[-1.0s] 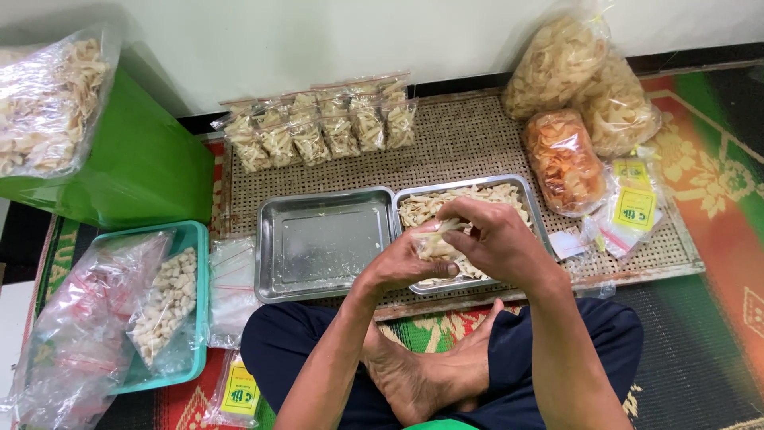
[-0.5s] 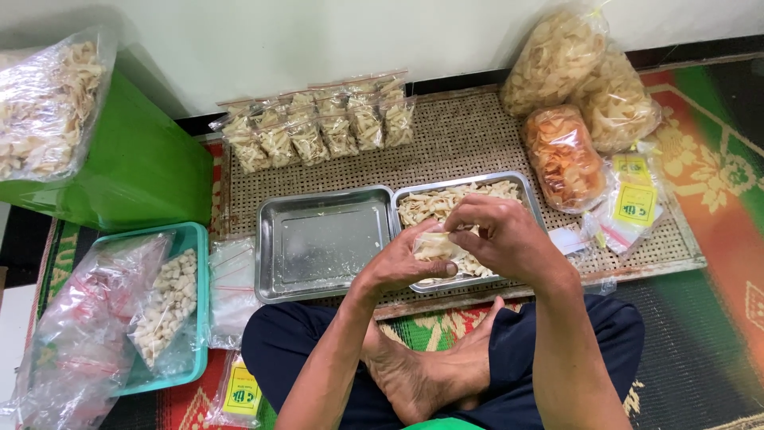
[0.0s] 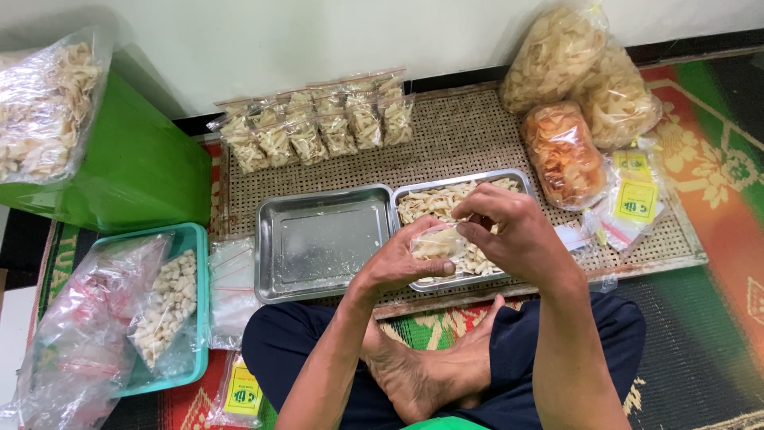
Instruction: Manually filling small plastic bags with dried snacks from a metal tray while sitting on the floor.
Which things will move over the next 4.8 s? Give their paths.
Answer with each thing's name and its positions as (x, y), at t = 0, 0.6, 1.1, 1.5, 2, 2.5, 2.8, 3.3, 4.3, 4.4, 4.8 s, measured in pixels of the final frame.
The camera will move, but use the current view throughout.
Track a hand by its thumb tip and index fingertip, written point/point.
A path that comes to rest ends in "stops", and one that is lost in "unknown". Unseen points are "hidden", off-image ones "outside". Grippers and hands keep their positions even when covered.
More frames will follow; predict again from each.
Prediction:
small clear zip bag of snacks: (436, 244) (427, 236) (437, 240) (440, 234) (442, 233) (397, 219) (392, 221) (413, 232) (424, 247) stops
left hand: (454, 272)/(450, 236) (453, 267)/(450, 224) (455, 275)/(458, 228) (452, 261)/(452, 226) (458, 259)/(453, 220) (425, 246)/(408, 203) (421, 254)/(408, 210) (433, 260)/(421, 224) (447, 274)/(448, 230) stops
right hand: (457, 224)/(450, 221) (446, 225)/(438, 219) (458, 232)/(456, 234) (467, 231)/(460, 230) (462, 220)/(456, 226) (442, 264)/(448, 249) (439, 268)/(438, 261) (458, 228)/(459, 217) (435, 230)/(438, 238) (432, 234)/(433, 238) (432, 235)/(420, 226)

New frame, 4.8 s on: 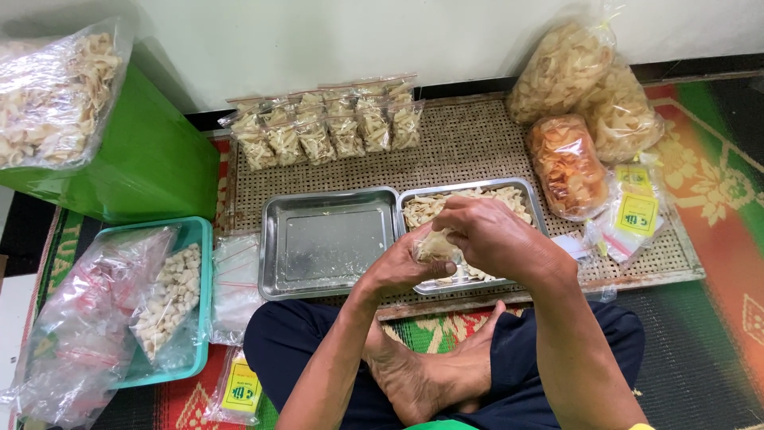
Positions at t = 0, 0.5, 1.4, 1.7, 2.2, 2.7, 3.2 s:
small clear zip bag of snacks: (434, 246) (433, 241) (455, 235) (451, 235) (436, 251) (409, 252) (375, 236)
left hand: (456, 274)/(458, 230) (453, 271)/(453, 227) (437, 234)/(440, 209) (427, 206)/(428, 210) (416, 214)/(414, 226) (406, 239)/(401, 242) (364, 224)/(360, 229)
right hand: (444, 235)/(432, 227) (440, 226)/(425, 224) (468, 219)/(463, 223) (470, 217)/(468, 194) (452, 210)/(452, 219) (413, 234)/(417, 241) (371, 257)/(370, 229)

